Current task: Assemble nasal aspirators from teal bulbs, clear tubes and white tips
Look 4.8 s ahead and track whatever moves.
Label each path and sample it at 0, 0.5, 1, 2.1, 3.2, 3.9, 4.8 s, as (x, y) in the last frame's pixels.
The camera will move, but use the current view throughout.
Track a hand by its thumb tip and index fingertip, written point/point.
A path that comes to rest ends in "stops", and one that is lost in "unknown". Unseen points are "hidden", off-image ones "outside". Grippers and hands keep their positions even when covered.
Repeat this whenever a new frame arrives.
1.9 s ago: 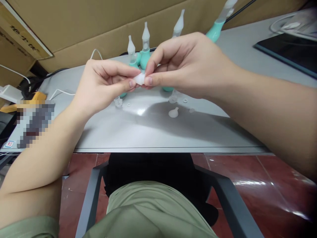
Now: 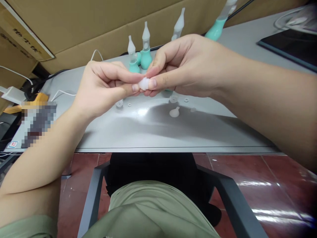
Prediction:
white nozzle tip: (144, 84) (127, 112) (127, 117) stops
clear plastic tube: (119, 104) (119, 102) (118, 101) (129, 80) (134, 78) (137, 80) (136, 78)
small white ring: (129, 104) hidden hidden (135, 77) (138, 76) (142, 79) (142, 76)
left hand: (153, 88)/(141, 85) (122, 110)/(128, 117) (117, 105)/(117, 102) (134, 82)/(131, 72) (143, 81)/(137, 67) (148, 85)/(140, 67) (144, 84)/(137, 62)

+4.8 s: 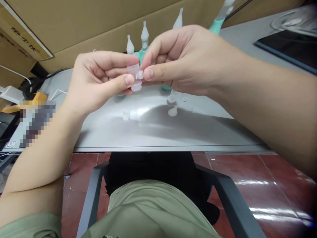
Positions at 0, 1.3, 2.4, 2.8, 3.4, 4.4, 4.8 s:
clear plastic tube: (135, 77) (140, 71) (143, 67) (143, 73) (142, 77) (139, 80) (126, 65)
teal rubber bulb: hidden (120, 86) (131, 84) (129, 85) (129, 87) (127, 88) (118, 82)
left hand: (142, 83)/(136, 61) (125, 94)/(120, 76) (154, 86)/(141, 93) (155, 83)/(140, 94) (152, 87)/(132, 98) (153, 90)/(131, 97) (144, 73)/(129, 76)
right hand: (130, 77)/(145, 69) (134, 85)/(131, 70) (130, 69)/(142, 64) (141, 73)/(144, 67) (139, 79)/(144, 74) (130, 85)/(140, 79) (129, 90)/(128, 90)

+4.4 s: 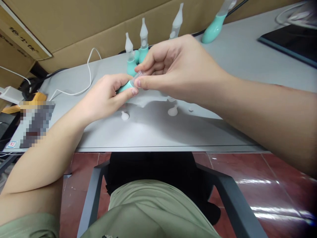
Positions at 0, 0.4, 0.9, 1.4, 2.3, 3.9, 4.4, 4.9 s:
white nozzle tip: (125, 116) (125, 116) (133, 89) (143, 67) (143, 78) (103, 50) (105, 48) (110, 46)
clear plastic tube: (137, 79) (123, 65) (130, 77) (135, 77) (135, 82) (108, 61) (110, 56) (113, 57)
teal rubber bulb: (126, 87) (116, 81) (121, 83) (122, 88) (121, 89) (113, 76) (116, 71) (117, 71)
left hand: (152, 89)/(130, 96) (142, 72)/(128, 75) (146, 80)/(134, 86) (151, 78)/(138, 88) (137, 86)/(132, 95) (115, 65)/(106, 60) (116, 56)/(108, 55) (162, 108)/(157, 76)
right hand: (129, 85)/(139, 78) (128, 90)/(127, 90) (129, 85)/(134, 89) (143, 69)/(143, 66) (140, 76)/(139, 77) unknown

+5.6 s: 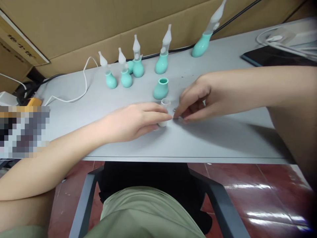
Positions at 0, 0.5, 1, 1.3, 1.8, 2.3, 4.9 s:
white nozzle tip: (163, 123) (157, 111) (139, 83) (140, 88) (139, 89) (140, 95) hidden
clear plastic tube: (166, 104) (166, 104) (166, 104) (166, 104) (166, 104) (166, 104) (156, 112)
small translucent valve cap: (180, 118) (170, 111) (145, 82) (144, 87) (143, 89) hidden hidden
left hand: (154, 122)/(173, 123) (157, 115)/(151, 111) (137, 88)/(131, 86) (140, 92)/(135, 88) (137, 90)/(133, 85) (145, 103)/(135, 93) (146, 114)/(149, 117)
right hand: (181, 118)/(174, 118) (164, 110)/(165, 113) (139, 81)/(140, 77) (136, 87)/(141, 88) (122, 95)/(145, 93) (135, 103)/(138, 90) (159, 109)/(167, 112)

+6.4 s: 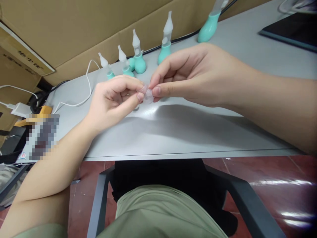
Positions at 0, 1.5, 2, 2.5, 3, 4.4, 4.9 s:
clear plastic tube: (148, 95) (149, 91) (146, 94) (176, 50) hidden (138, 71) (138, 78)
teal rubber bulb: (171, 86) (171, 86) (171, 86) (171, 86) (166, 82) (119, 85) (120, 89)
left hand: (149, 102)/(146, 95) (146, 98)/(146, 91) (144, 96)/(140, 95) (139, 93)/(136, 77) (134, 91)/(133, 83) (134, 85)/(132, 85) (133, 89)/(130, 90)
right hand: (139, 99)/(150, 97) (145, 95)/(156, 94) (146, 92)/(157, 96) (166, 54)/(142, 52) (159, 81)/(161, 75) (134, 80)/(135, 73) (132, 85)/(130, 86)

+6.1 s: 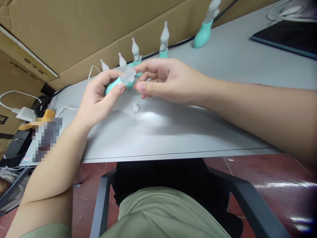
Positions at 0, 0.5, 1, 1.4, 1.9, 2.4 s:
white nozzle tip: (136, 108) (146, 68) (140, 80) (138, 87) (137, 89) (137, 72)
clear plastic tube: (128, 76) (130, 88) (133, 89) (131, 92) (130, 92) (132, 84)
teal rubber bulb: (114, 87) (118, 97) (118, 98) (118, 99) (117, 100) (126, 102)
left hand: (128, 85)/(125, 82) (132, 91)/(131, 93) (141, 90)/(134, 96) (139, 96)/(135, 93) (133, 96)/(136, 94) (142, 86)/(134, 92)
right hand: (129, 94)/(126, 83) (133, 77)/(143, 67) (133, 86)/(140, 75) (134, 89)/(139, 83) (133, 86)/(137, 87) (130, 92)/(132, 73)

